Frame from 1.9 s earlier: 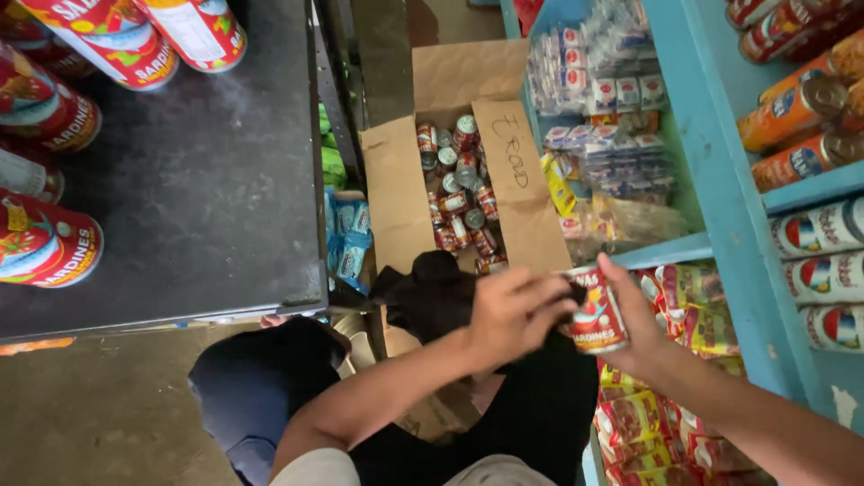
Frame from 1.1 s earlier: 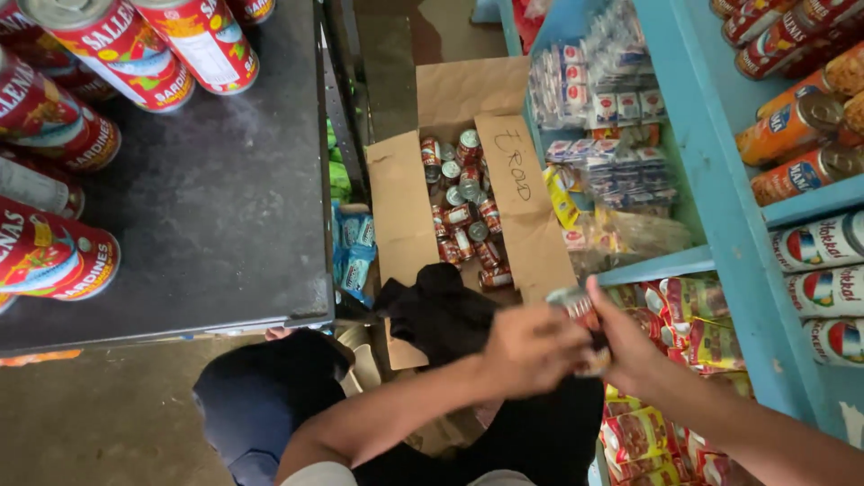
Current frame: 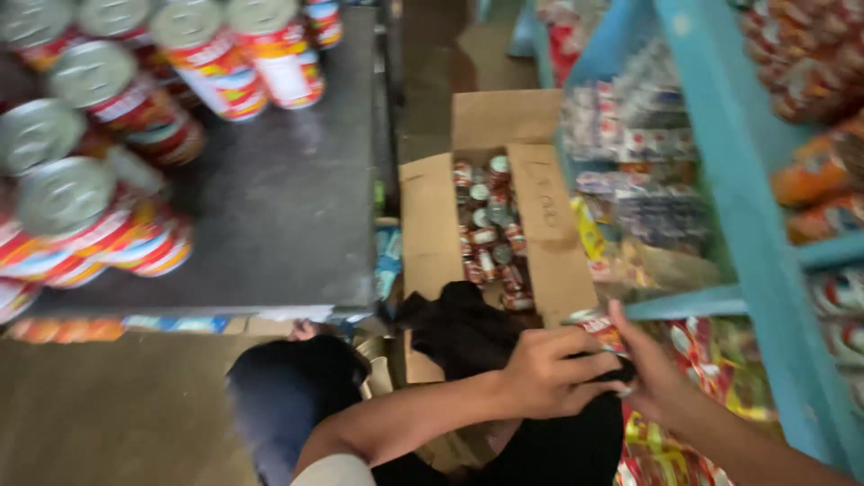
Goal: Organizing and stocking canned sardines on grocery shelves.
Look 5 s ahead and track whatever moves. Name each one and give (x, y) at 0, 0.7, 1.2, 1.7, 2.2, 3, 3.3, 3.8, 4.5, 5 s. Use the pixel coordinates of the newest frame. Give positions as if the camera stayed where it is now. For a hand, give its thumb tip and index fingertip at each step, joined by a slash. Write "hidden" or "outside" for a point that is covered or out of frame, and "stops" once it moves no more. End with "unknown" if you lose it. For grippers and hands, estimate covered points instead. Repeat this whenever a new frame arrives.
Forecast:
red sardine can: (598, 344) (599, 219) (608, 249) (605, 300) (606, 309) (587, 313) (602, 312) (595, 336) (598, 351) (592, 331)
small black wiping rag: (614, 369) hidden hidden (594, 316) (562, 295) (602, 361) (603, 357) (569, 306) (593, 339) (578, 319)
left hand: (604, 372)/(607, 354) (543, 319)/(542, 303) (572, 343)/(570, 326) (580, 335)/(576, 318) (571, 326)/(566, 315) (574, 354)/(581, 343) (576, 353)/(581, 342) (563, 330)/(563, 311) (572, 344)/(574, 329) (583, 355)/(574, 338)
right hand: (617, 311)/(584, 336) (604, 169)/(575, 188) (620, 234)/(589, 251) (617, 270)/(576, 275) (614, 272)/(585, 283) (612, 279)/(579, 301) (623, 268)/(572, 295) (597, 287)/(570, 307) (592, 293)/(569, 314) (593, 286)/(583, 318)

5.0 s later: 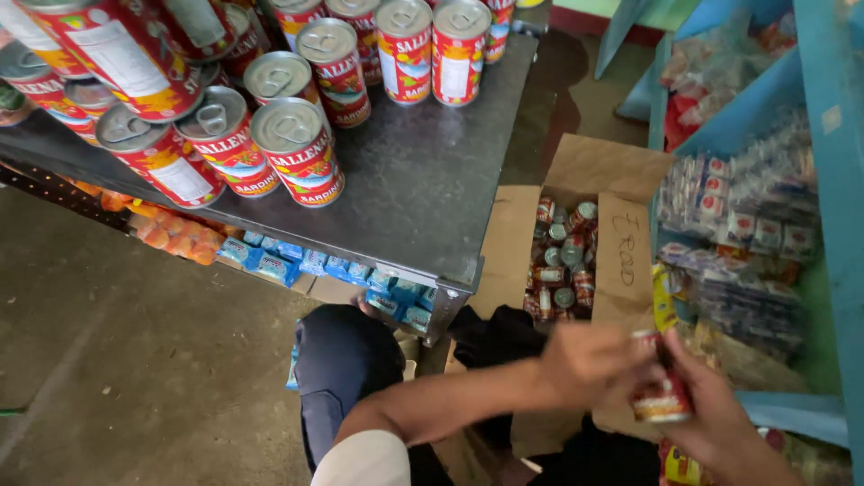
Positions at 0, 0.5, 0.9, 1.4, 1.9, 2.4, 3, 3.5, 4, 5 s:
red sardine can: (657, 379) (650, 367) (667, 376) (656, 383) (665, 396) (661, 388) (635, 382) (626, 391) (643, 407) (639, 389)
small black wiping rag: (660, 354) (674, 410) (648, 342) (679, 425) (674, 395) (669, 367) (665, 416) (658, 440) (634, 369) (662, 423)
left hand: (653, 390)/(651, 370) (651, 410)/(657, 397) (646, 379)/(644, 366) (645, 410)/(667, 410) (652, 402)/(665, 386) (644, 400)/(662, 384) (628, 439)/(648, 435) (631, 427)/(641, 419) (625, 401)/(622, 395) (635, 424)/(646, 408)
right hand: (672, 337)/(652, 364) (688, 345)/(647, 345) (691, 345)/(651, 348) (704, 359)/(634, 350) (695, 357)/(653, 363) (685, 350)/(645, 362) (669, 372)/(624, 374) (648, 362)/(603, 368) (655, 354)/(612, 372) (674, 350)/(628, 365)

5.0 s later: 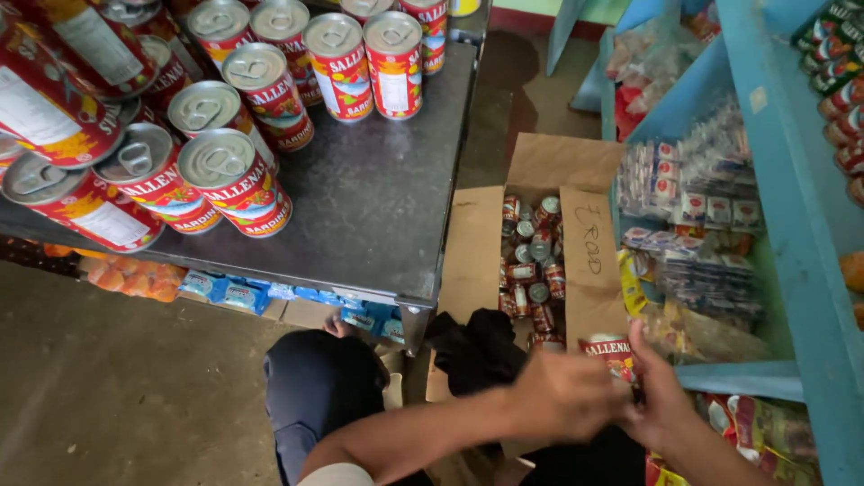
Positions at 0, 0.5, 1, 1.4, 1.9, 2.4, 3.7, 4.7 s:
red sardine can: (610, 364) (608, 356) (606, 361) (612, 348) (624, 377) (612, 369) (600, 330) (616, 351)
small black wiping rag: (632, 396) (613, 360) (594, 323) (625, 381) (604, 335) (606, 330) (621, 353) (618, 375)
left hand: (608, 400)/(615, 383) (607, 366)/(602, 352) (605, 348)/(594, 335) (610, 369)/(602, 358) (598, 356)/(595, 351) (603, 360)/(602, 350) (602, 365)/(609, 359) (592, 370)/(593, 369)
right hand: (638, 323)/(597, 343) (634, 328)/(600, 333) (635, 338)/(603, 344) (635, 332)/(607, 342) (634, 330)/(590, 351) (622, 324)/(592, 337) (636, 306)/(596, 310) (644, 318)/(593, 329)

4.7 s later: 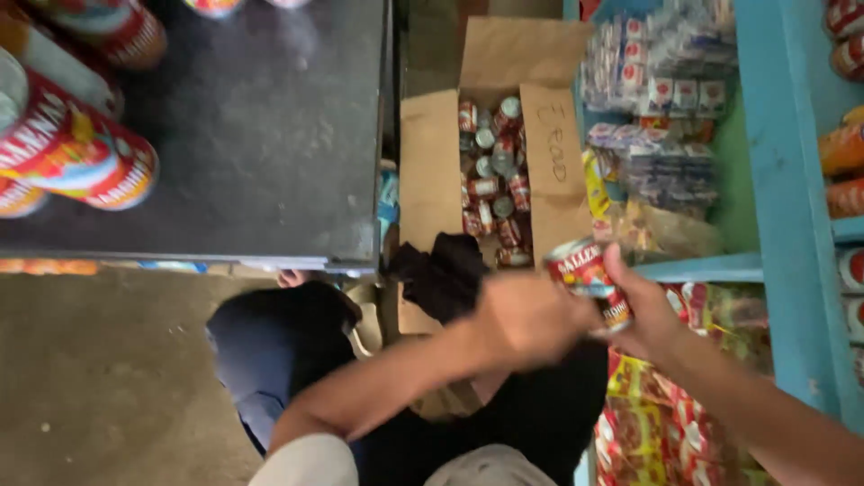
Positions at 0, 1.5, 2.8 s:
red sardine can: (590, 283) (581, 287) (575, 298)
small black wiping rag: (594, 311) (591, 337) (556, 284)
left hand: (566, 308)/(567, 308) (576, 351)/(558, 339) (547, 260)/(539, 253)
right hand: (619, 245)/(566, 262) (611, 260)/(557, 258) (556, 323)/(552, 254)

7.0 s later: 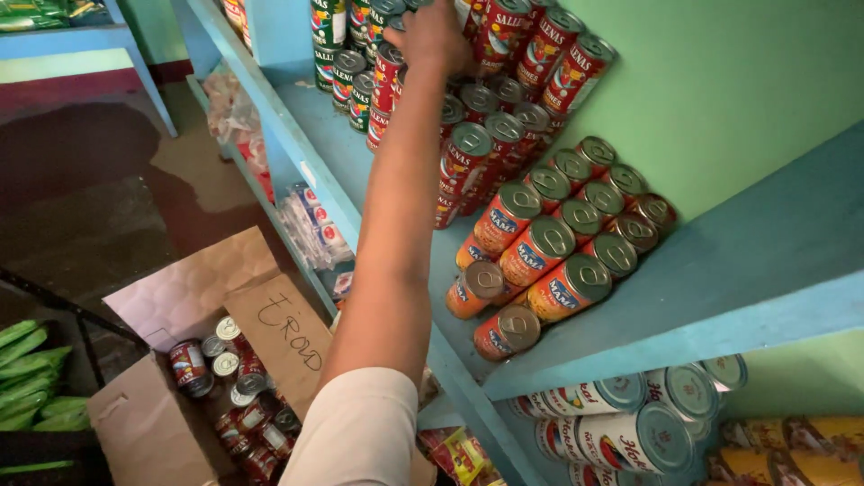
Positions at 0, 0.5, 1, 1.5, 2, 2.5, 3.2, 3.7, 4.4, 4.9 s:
left hand: (450, 45)/(448, 9) (465, 59)/(448, 13) (428, 96)/(394, 71) outside outside outside outside outside outside outside

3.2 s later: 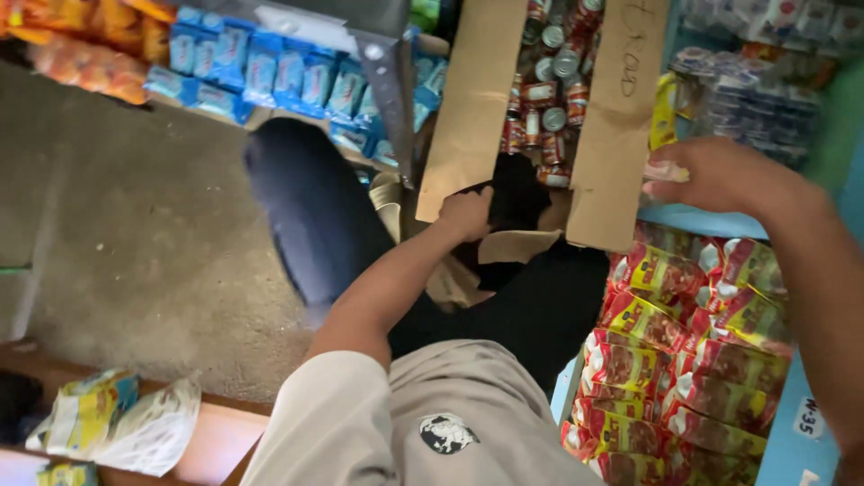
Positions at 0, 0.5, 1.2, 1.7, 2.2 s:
left hand: (489, 229)/(480, 200) (483, 222)/(486, 183) (512, 231)/(492, 196) stops
right hand: (651, 193)/(650, 164) (664, 185)/(669, 149) (661, 216)/(663, 183) (664, 220)/(658, 188) (661, 217)/(654, 187)

